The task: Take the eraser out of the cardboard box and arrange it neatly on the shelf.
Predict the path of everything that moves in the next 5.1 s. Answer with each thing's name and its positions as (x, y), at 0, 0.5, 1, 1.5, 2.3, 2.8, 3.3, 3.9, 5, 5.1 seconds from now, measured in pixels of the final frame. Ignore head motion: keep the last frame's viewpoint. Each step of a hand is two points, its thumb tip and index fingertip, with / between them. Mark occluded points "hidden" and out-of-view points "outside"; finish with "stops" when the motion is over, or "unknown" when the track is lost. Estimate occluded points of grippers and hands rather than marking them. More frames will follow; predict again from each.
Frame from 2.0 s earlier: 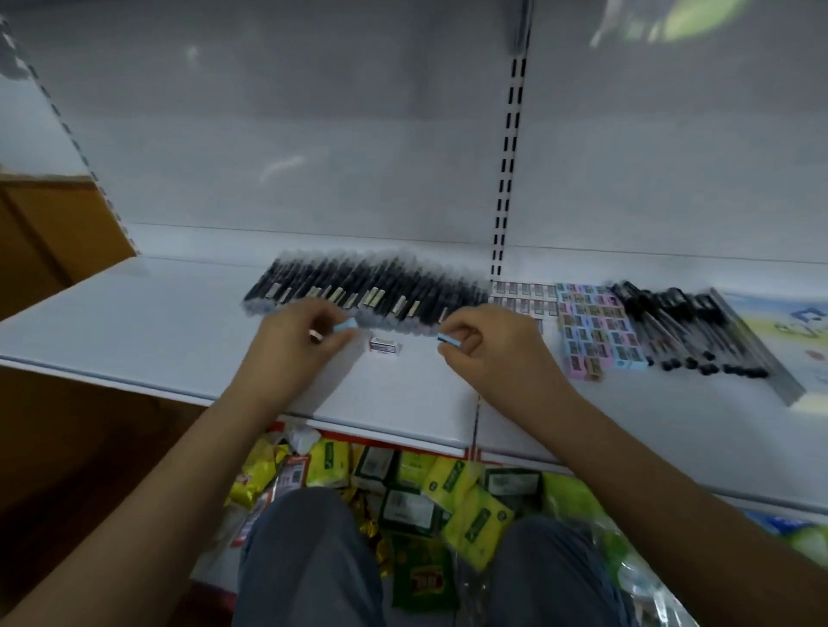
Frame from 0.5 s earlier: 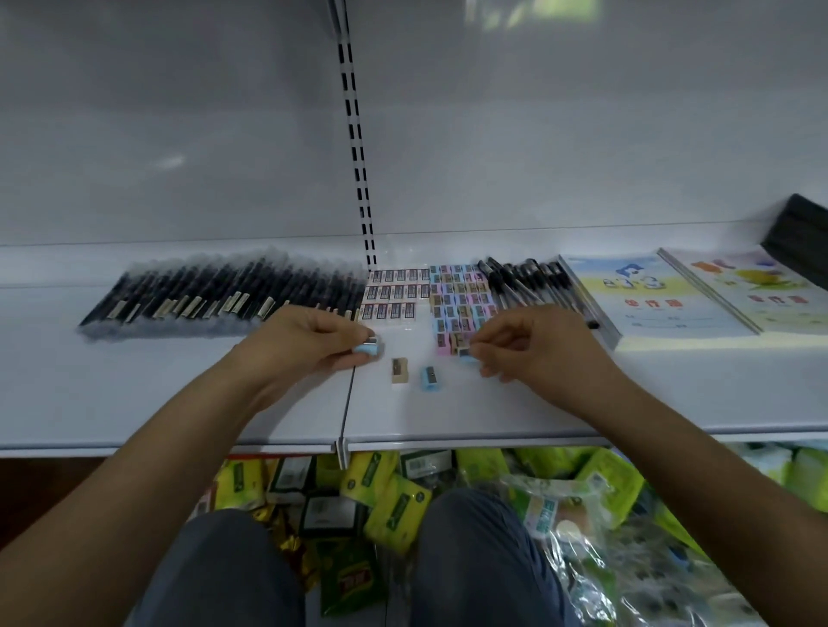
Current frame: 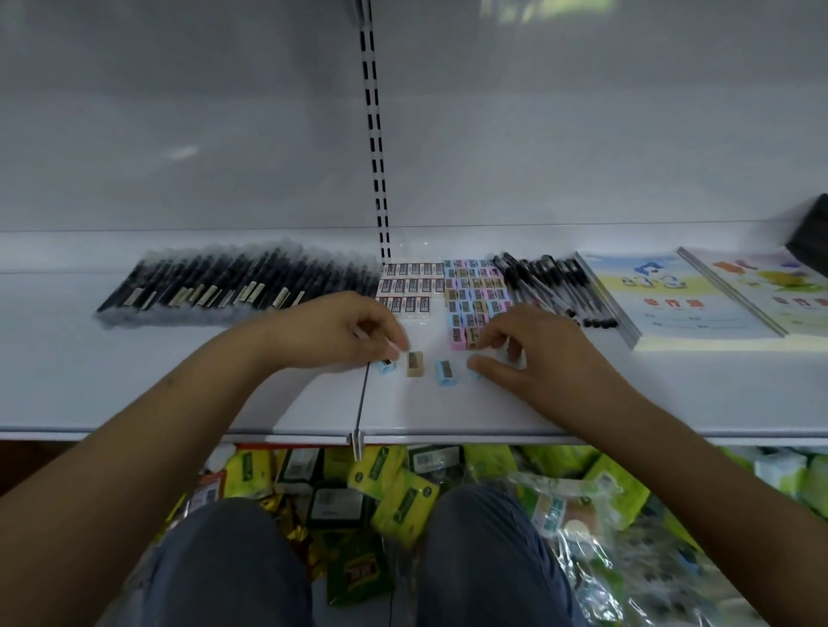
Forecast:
blue pencil sharpener: (387, 365) (416, 368) (430, 357) (425, 357) (450, 358) (457, 351) stops
tan pencil sharpener: (415, 363) (430, 368) (443, 358) (439, 358) (463, 359) (471, 352) (474, 353) stops
blue pencil sharpener: (445, 372) (451, 367) (514, 352) (514, 352) (533, 349) (514, 336) (510, 335) (506, 335) hidden hidden
blue pencil sharpener: (474, 370) (465, 366) (529, 324) (496, 339) (492, 338) (492, 338) (492, 338) (492, 338) hidden hidden
white eraser in printed sleeve: (265, 343) (265, 343) (265, 343) (265, 343) (265, 343) (265, 343) (265, 343) (265, 343) (447, 288) (443, 293)
left hand: (394, 355)/(408, 349) (439, 385)/(443, 357) (452, 370)/(453, 348) (448, 369)/(450, 348) (470, 372)/(472, 349) (476, 365)/(471, 343) (468, 367)/(465, 346) (454, 355)/(443, 331) (407, 317)/(409, 288) (409, 320)/(414, 298)
right hand: (470, 359)/(479, 349) (444, 377)/(441, 352) (520, 334)/(515, 312) (496, 348)/(492, 330) (526, 358)/(535, 351) (506, 344)/(516, 322) (492, 344)/(498, 332) (504, 314)/(519, 295) (452, 285)/(445, 274) (446, 288)/(439, 277)

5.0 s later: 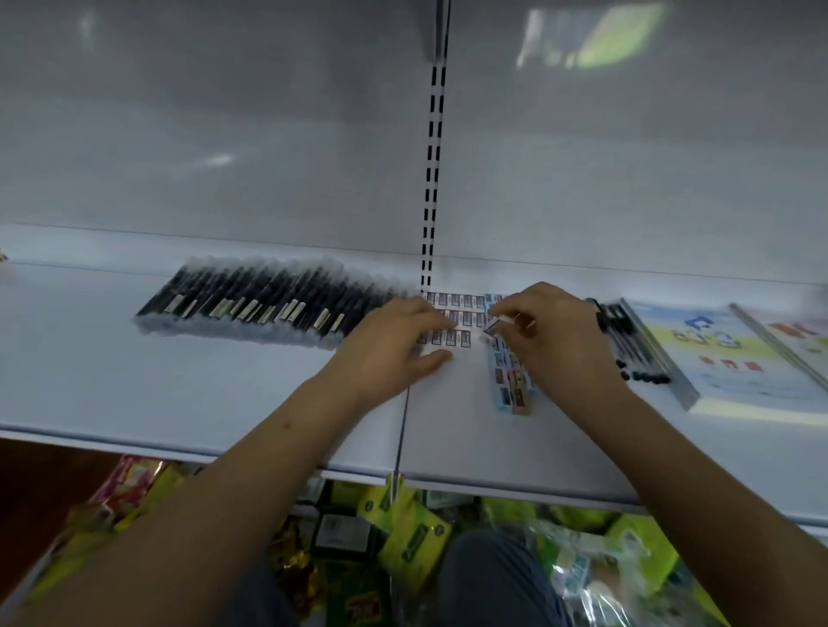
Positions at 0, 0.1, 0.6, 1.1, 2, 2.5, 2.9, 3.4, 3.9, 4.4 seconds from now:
white eraser in printed sleeve: (493, 326) (487, 329) (479, 340) (467, 338) hidden hidden hidden hidden hidden hidden
left hand: (449, 352)/(453, 322) (450, 354)/(456, 331) (434, 348)/(435, 322) (438, 354)/(435, 330) outside outside outside outside outside outside
right hand: (500, 324)/(494, 312) (493, 326)/(486, 314) (466, 347)/(468, 336) (463, 345)/(469, 335) outside outside outside outside outside outside

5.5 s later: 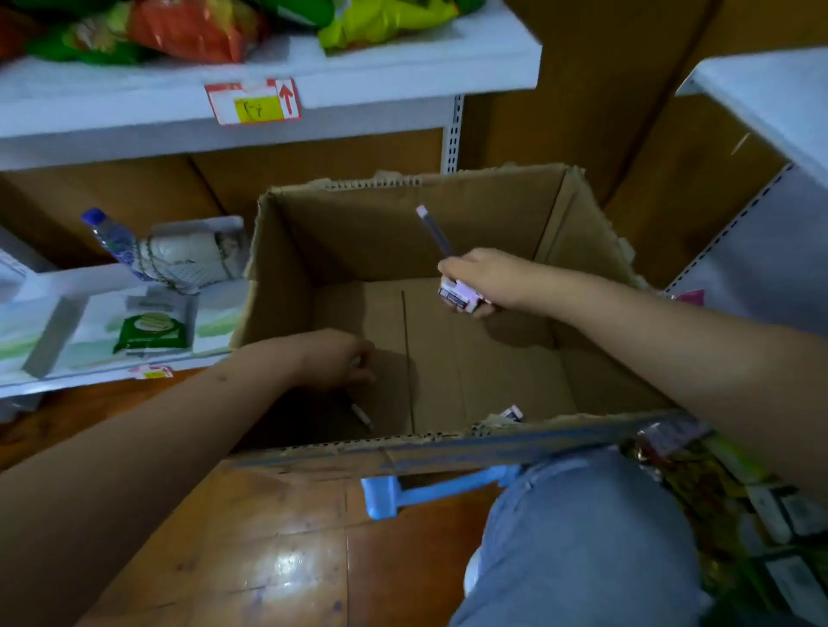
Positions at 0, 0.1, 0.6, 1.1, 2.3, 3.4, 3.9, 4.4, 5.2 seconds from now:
black gel pen: (437, 235) (469, 185) hidden outside hidden hidden hidden hidden hidden
left hand: (374, 378)/(364, 373) (383, 335)/(377, 330) outside outside outside unknown
right hand: (437, 264)/(450, 298) (459, 214)/(462, 250) outside outside outside unknown

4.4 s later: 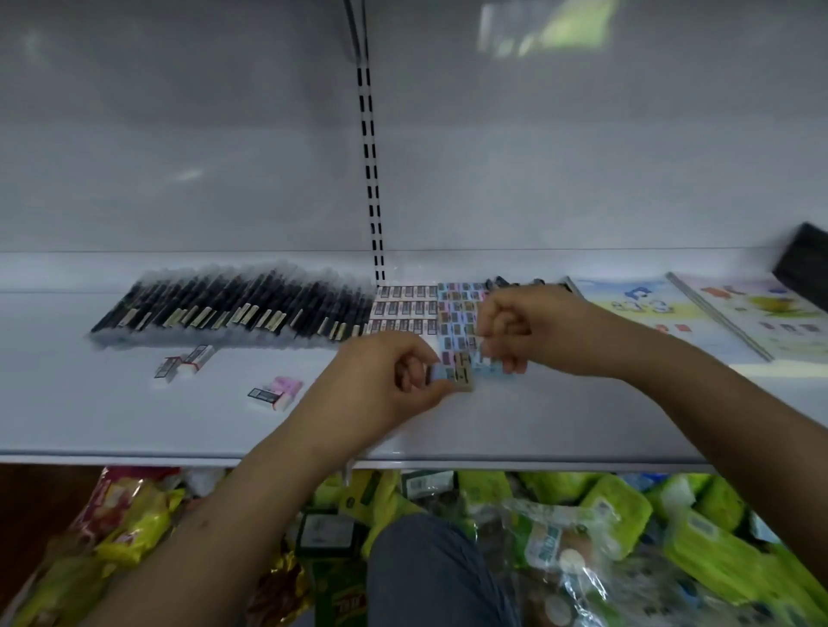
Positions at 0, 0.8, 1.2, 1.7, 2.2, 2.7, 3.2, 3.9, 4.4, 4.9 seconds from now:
white eraser in printed sleeve: (268, 397) (268, 397) (268, 397) (268, 397) (268, 397) (268, 397) (268, 397) (268, 397) (280, 398) (309, 394)
pink pencil sharpener: (286, 387) (287, 389) (287, 390) (425, 352) (543, 384) (517, 385) (517, 379) (517, 375) hidden hidden
blue pencil sharpener: (485, 349) (515, 392) (515, 392) (515, 392) (515, 392) (493, 384) (497, 381) (497, 377) hidden hidden
left hand: (453, 384)/(438, 372) (382, 355)/(387, 340) (196, 390)/(194, 367) (285, 362)/(286, 341) (484, 392)/(491, 370) (463, 390)/(474, 373) (469, 395)/(472, 371) (476, 389)/(467, 372) (274, 394)/(255, 370) (336, 397)/(311, 397)
right hand: (478, 345)/(481, 338) (483, 351)/(479, 341) (294, 384)/(272, 381) (427, 363)/(415, 340) (541, 391)/(544, 382) (495, 396)/(493, 381) (507, 397)/(509, 366) (498, 387)/(502, 371) (407, 383)/(384, 349) (401, 382)/(376, 352)

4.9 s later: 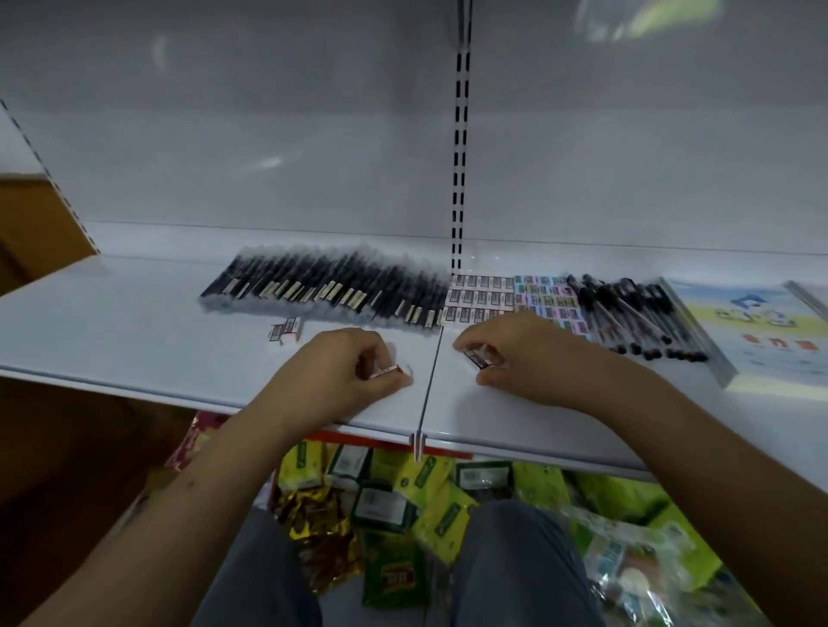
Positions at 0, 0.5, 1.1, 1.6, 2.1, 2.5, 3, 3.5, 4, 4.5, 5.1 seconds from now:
white eraser in printed sleeve: (480, 357) (457, 367) (457, 368) (457, 370) (434, 382) (440, 379) (485, 343) (497, 345) (480, 341) (490, 337) hidden
white eraser in printed sleeve: (387, 371) (438, 373) (441, 369) (443, 369) (419, 378) (424, 377) (468, 342) (481, 347) (465, 343) (476, 338) hidden
white eraser in printed sleeve: (292, 328) (292, 328) (300, 333) (360, 364) (374, 362) (404, 366) (445, 343) (466, 347) (449, 342) (461, 335) hidden
white eraser in printed sleeve: (277, 332) (277, 332) (284, 338) (340, 373) (324, 357) (383, 369) (428, 340) (450, 345) (448, 340) (446, 335) hidden
left hand: (412, 377)/(388, 374) (444, 392)/(451, 351) (303, 347)/(309, 328) (376, 366)/(355, 362) (330, 375)/(344, 341) (401, 387)/(416, 349) (450, 363)/(450, 326) (465, 360)/(471, 332) (462, 354)/(464, 335) (452, 343)/(456, 328) (151, 413)/(156, 387)
right hand: (475, 370)/(451, 338) (471, 354)/(451, 355) (419, 387)/(419, 351) (422, 382)/(423, 343) (392, 393)/(406, 351) (404, 392)/(410, 353) (456, 356)/(464, 324) (474, 360)/(476, 332) (469, 345)/(476, 336) (472, 348)/(471, 331) (298, 306)/(308, 269)

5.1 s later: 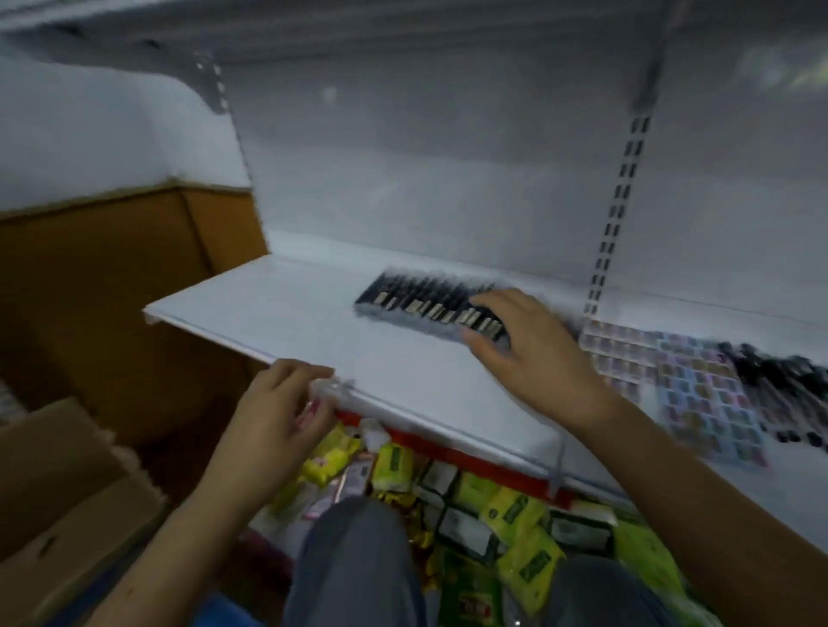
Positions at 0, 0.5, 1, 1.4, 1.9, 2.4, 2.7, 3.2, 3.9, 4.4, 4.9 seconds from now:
open cardboard box: (65, 498) (65, 498) outside outside outside outside outside outside outside outside outside
black gel pen with clear cap: hidden hidden hidden outside outside outside outside (70, 584) (62, 571) outside (278, 289)
handful of white erasers: hidden hidden hidden hidden outside outside (145, 619) (133, 595) (118, 595) (14, 519) (306, 349)
left hand: (335, 396)/(337, 375) outside outside outside outside outside outside outside outside outside (240, 346)/(256, 351)
right hand: (463, 330)/(469, 298) outside outside outside (138, 625)/outside outside outside (86, 598)/(127, 598) (106, 572)/(117, 581) outside/(2, 518) (291, 319)/(311, 336)

